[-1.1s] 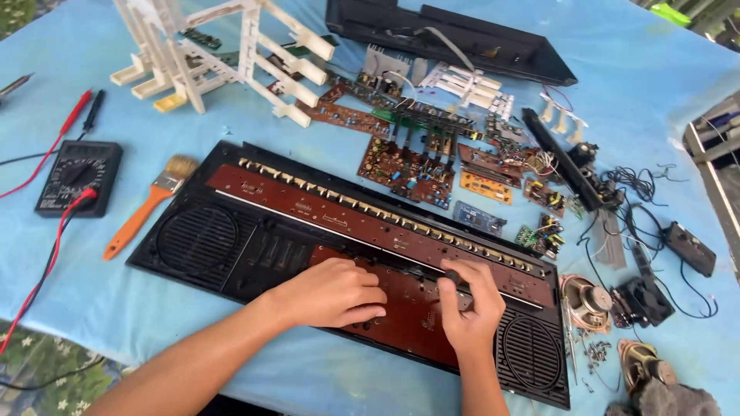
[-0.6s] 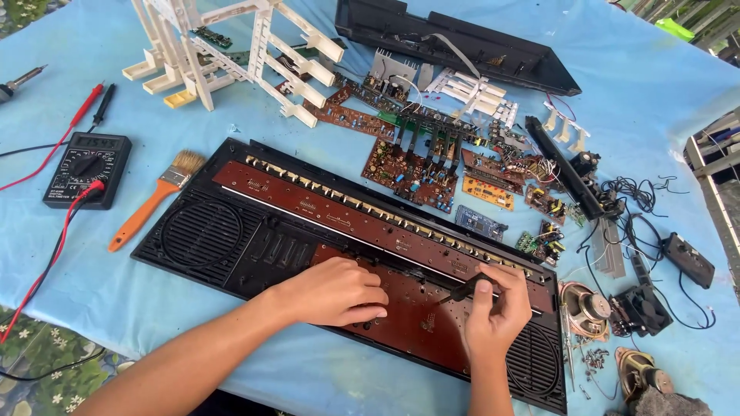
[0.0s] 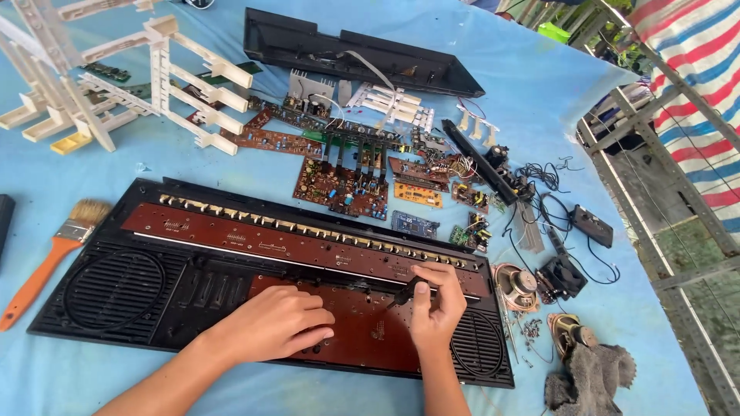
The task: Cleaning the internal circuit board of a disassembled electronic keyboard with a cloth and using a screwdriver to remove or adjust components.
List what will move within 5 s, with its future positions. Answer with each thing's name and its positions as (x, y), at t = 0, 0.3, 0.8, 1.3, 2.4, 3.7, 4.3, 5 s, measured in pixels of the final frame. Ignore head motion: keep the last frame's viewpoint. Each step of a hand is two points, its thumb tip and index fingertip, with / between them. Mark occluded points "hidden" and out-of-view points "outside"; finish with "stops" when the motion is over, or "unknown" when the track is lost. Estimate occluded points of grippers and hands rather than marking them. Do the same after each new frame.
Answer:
black-handled screwdriver: (402, 294) (407, 294) (415, 290) (432, 304) (520, 345) stops
slim silver screwdriver: (504, 314) (504, 314) (504, 314) (504, 314) (504, 314) (575, 267) (558, 265) (558, 266)
left hand: (331, 332)/(329, 326) (331, 336)/(330, 328) (326, 337)/(331, 323) (315, 327)/(321, 312) (313, 336)/(326, 320) (327, 332)/(333, 321) stops
right hand: (424, 282)/(413, 274) (430, 280)/(418, 271) (402, 283)/(405, 270) (425, 312)/(429, 296) (536, 345)/(545, 347) (574, 268)/(598, 258) (570, 263)/(573, 258) (573, 262)/(577, 257)

